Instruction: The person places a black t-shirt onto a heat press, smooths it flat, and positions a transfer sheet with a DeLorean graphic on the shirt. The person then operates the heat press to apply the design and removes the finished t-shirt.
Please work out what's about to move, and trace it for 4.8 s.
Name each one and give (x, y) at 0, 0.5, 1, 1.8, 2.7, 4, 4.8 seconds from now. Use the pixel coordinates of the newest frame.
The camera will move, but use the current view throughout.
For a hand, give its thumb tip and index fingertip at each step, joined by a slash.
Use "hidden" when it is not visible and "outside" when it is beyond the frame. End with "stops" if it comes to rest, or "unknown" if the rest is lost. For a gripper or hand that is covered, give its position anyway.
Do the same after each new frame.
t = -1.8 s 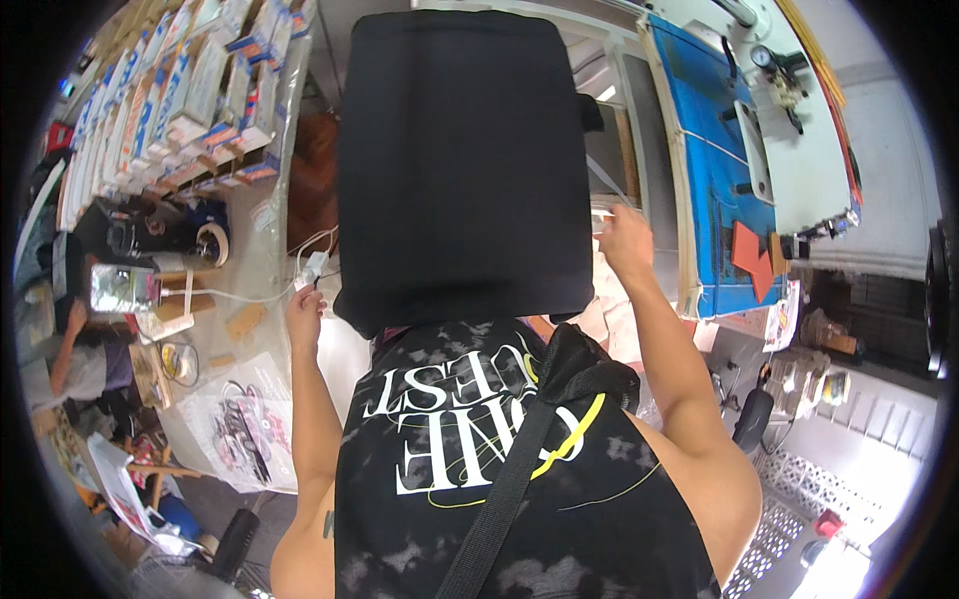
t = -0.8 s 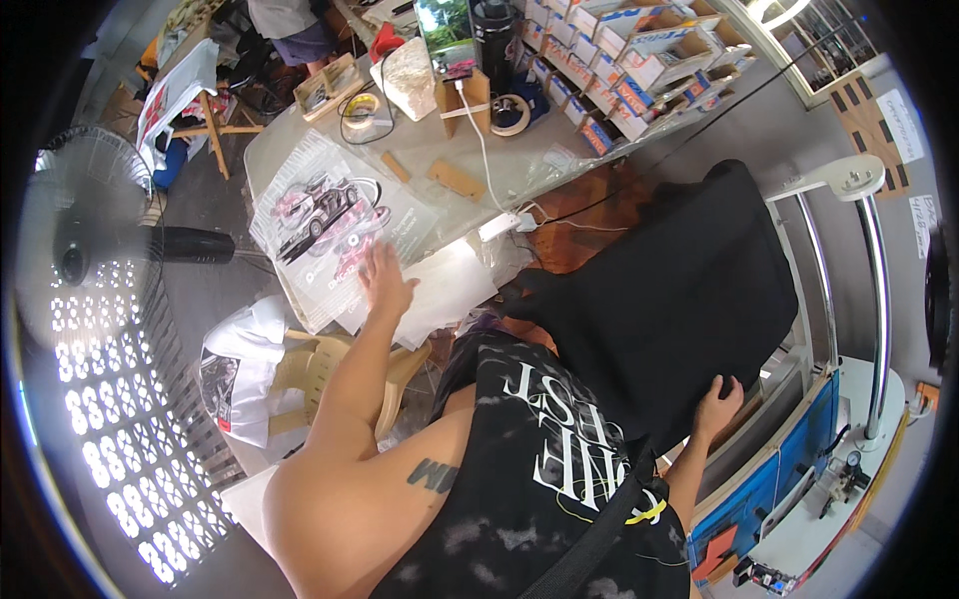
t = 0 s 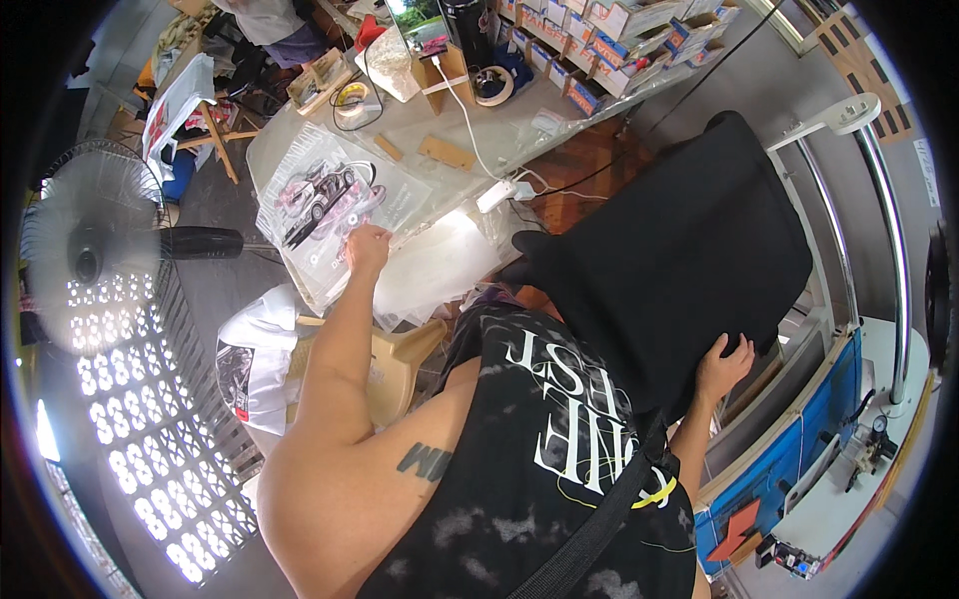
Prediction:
DeLorean graphic transfer sheet: (327, 207) (331, 200) (323, 190) (338, 207) (674, 298) (717, 272) (714, 272)
left hand: (388, 236)/(383, 235) (371, 224)/(369, 229) (328, 201)/(324, 209) (404, 228)/(394, 223) (610, 372)/(617, 362) (740, 165)/(742, 159) (629, 228)/(650, 213)
right hand: (726, 336)/(744, 334) (726, 336)/(745, 334) (725, 335)/(744, 332) (702, 328)/(719, 316) (661, 303)/(665, 287) (663, 346)/(698, 340) (708, 330)/(706, 343)

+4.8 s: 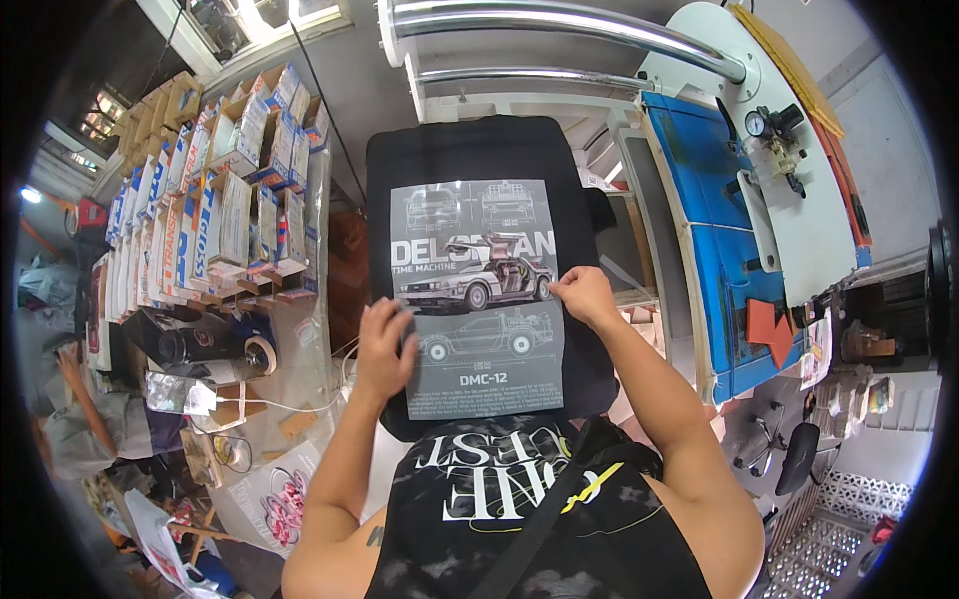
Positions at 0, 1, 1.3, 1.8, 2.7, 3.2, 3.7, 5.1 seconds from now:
DeLorean graphic transfer sheet: (477, 295) (481, 269) stops
left hand: (412, 336)/(407, 311) (429, 319)/(417, 281) (377, 242)/(389, 236) (428, 359)/(422, 324) stops
right hand: (552, 285)/(564, 291) (544, 344)/(554, 306) (545, 338)/(554, 299) (551, 346)/(558, 312) stops

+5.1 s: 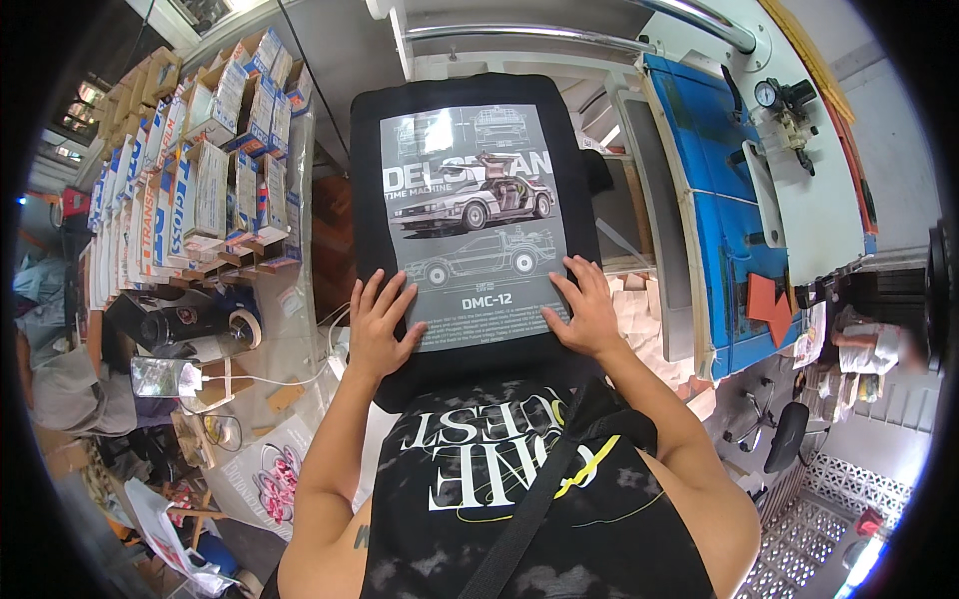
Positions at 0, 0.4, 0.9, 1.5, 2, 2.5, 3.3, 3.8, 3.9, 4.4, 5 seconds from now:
black t-shirt: (474, 234) (474, 234) (477, 236) (473, 230) (475, 229) (469, 230) (476, 231) (477, 236) (477, 236) (477, 236) (487, 253)
left hand: (421, 325)/(413, 287) (421, 325)/(413, 287) (359, 232)/(356, 232) (287, 203)/(315, 190) (280, 203)/(294, 185) (275, 204)/(286, 193) (306, 206)/(320, 204) (418, 307)/(410, 283) (417, 308)/(409, 283) (414, 305)/(407, 286) (326, 317)/(340, 312)
right hand: (547, 310)/(555, 275) (547, 310)/(555, 274) (588, 209)/(585, 221) (640, 164)/(620, 155) (652, 163)/(627, 153) (654, 162)/(643, 157) (636, 159)/(614, 167) (545, 304)/(552, 269) (545, 304)/(552, 268) (546, 304)/(554, 271) (633, 290)/(619, 286)

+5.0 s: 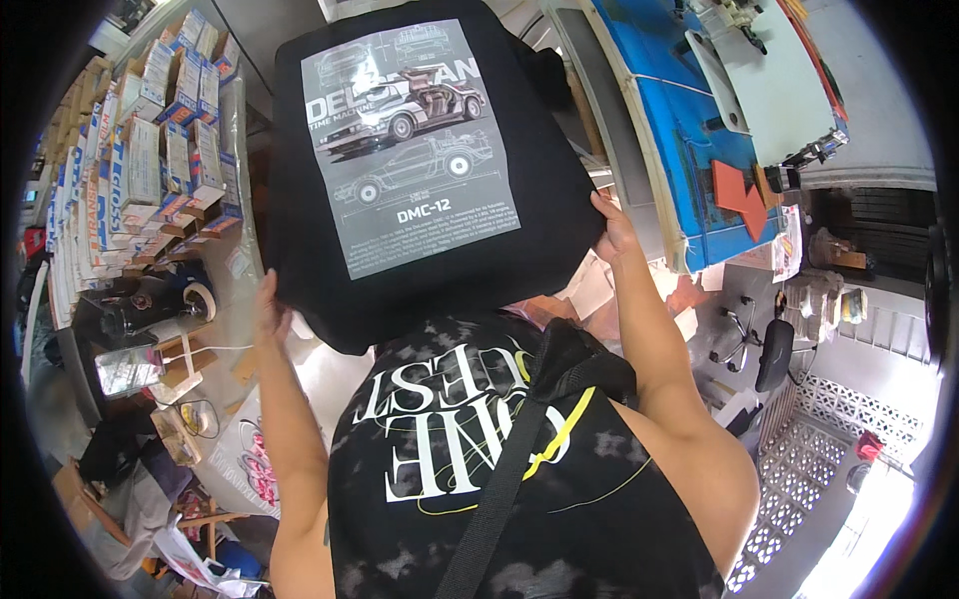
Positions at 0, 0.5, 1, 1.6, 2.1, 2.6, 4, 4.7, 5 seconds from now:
black t-shirt: (426, 172) (409, 173) (412, 172) (415, 176) (415, 176) (425, 179) (456, 318) stops
blue and white heat press head: (709, 105) (709, 105) (709, 105) (709, 105) (709, 105) (709, 105) (708, 91) (637, 95) (525, 105)
left hand: (273, 271)/(287, 264) (255, 295)/(259, 291) (263, 295)/(262, 286) (357, 272)/(355, 258) (298, 246)/(291, 232) (255, 296)/(261, 290) (359, 278)/(356, 266) (344, 268)/(341, 257) (300, 317)/(291, 308)
right hand: (588, 194)/(573, 192) (617, 200)/(608, 198) (609, 200)/(609, 201) (508, 248)/(509, 218) (563, 194)/(567, 190) (617, 204)/(605, 198) (772, 158)/(777, 166) (670, 158)/(702, 153) (557, 191)/(670, 114)

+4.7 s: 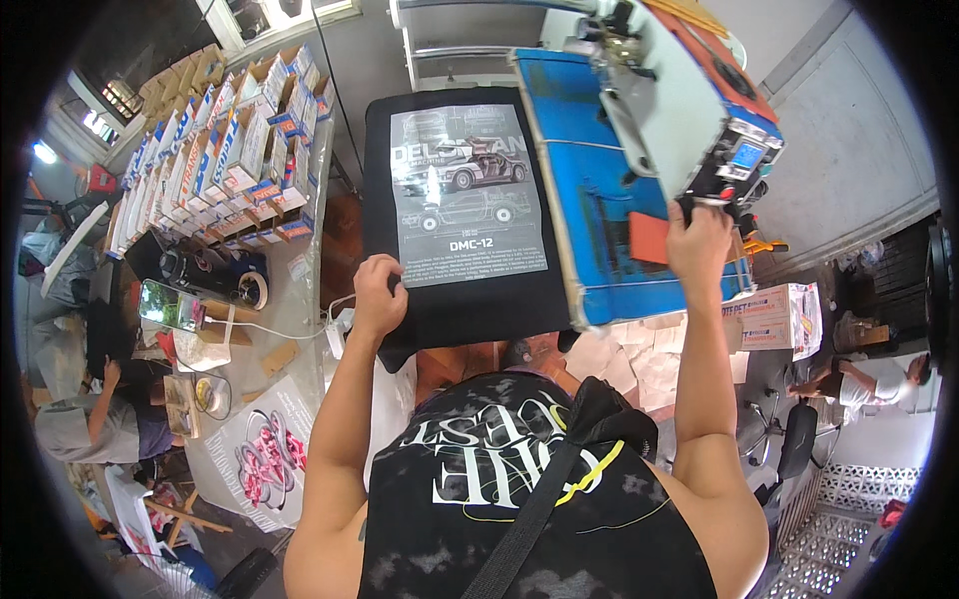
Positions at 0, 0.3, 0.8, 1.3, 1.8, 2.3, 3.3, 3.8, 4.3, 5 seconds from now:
blue and white heat press head: (644, 165) (555, 164) (456, 176) (462, 176) (449, 174) (422, 137) (445, 180) (458, 184) (457, 187) (463, 190)
left hand: (397, 283)/(396, 272) (343, 326)/(338, 316) (386, 432)/(384, 428) (482, 481)/(484, 484) (536, 554)/(531, 552) outside (549, 597)/outside (523, 507)/(518, 504) (536, 495)/(511, 486) (517, 489)/(489, 467)
right hand: (665, 204)/(693, 201) (572, 214)/(640, 145) (460, 214)/(508, 127) (459, 203)/(472, 137) (458, 206)/(463, 152) (408, 170)/(410, 126) (444, 218)/(440, 179) (445, 243)/(441, 202) (445, 244)/(456, 216) (456, 227)/(477, 211)

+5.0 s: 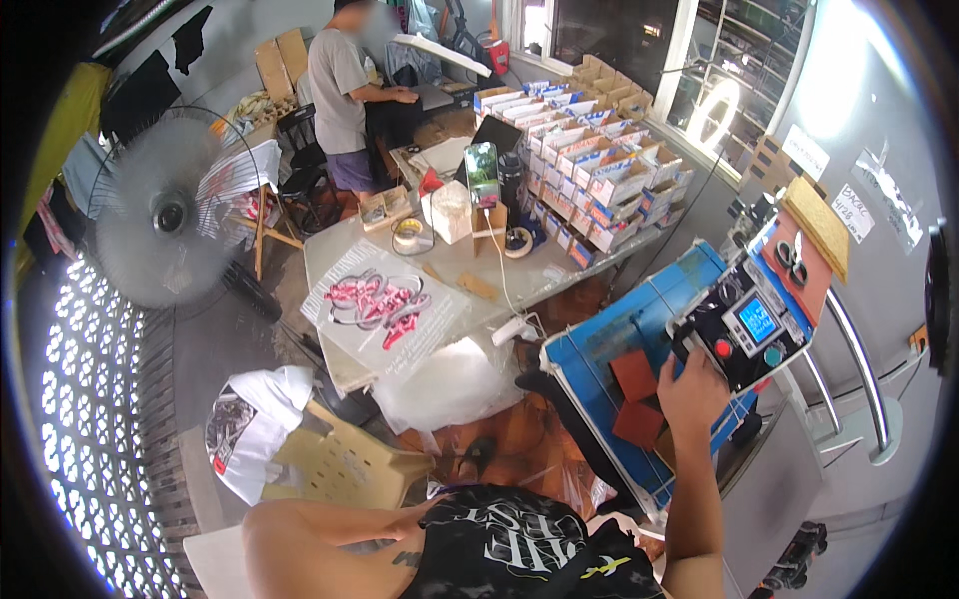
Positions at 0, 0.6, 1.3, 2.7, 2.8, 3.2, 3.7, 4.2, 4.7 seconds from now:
blue and white heat press head: (689, 352) (687, 343) (687, 343) (699, 360) (698, 360) (697, 355) (707, 357) (717, 363) (753, 397)
left hand: (454, 526)/(468, 495) (424, 490)/(444, 464) (419, 487)/(439, 465) (472, 531)/(483, 518) (473, 533)/(484, 520) (477, 439)/(484, 423) (416, 354)/(394, 333) (432, 376)/(432, 362) (440, 444)/(437, 442)
right hand: (676, 356)/(693, 362) (687, 367)/(703, 370) (691, 369)/(703, 371) (663, 351)/(680, 354) (663, 351)/(680, 354) (668, 355)/(688, 353) (692, 379)/(712, 378) (700, 386)/(718, 393) (737, 447)/(747, 457)

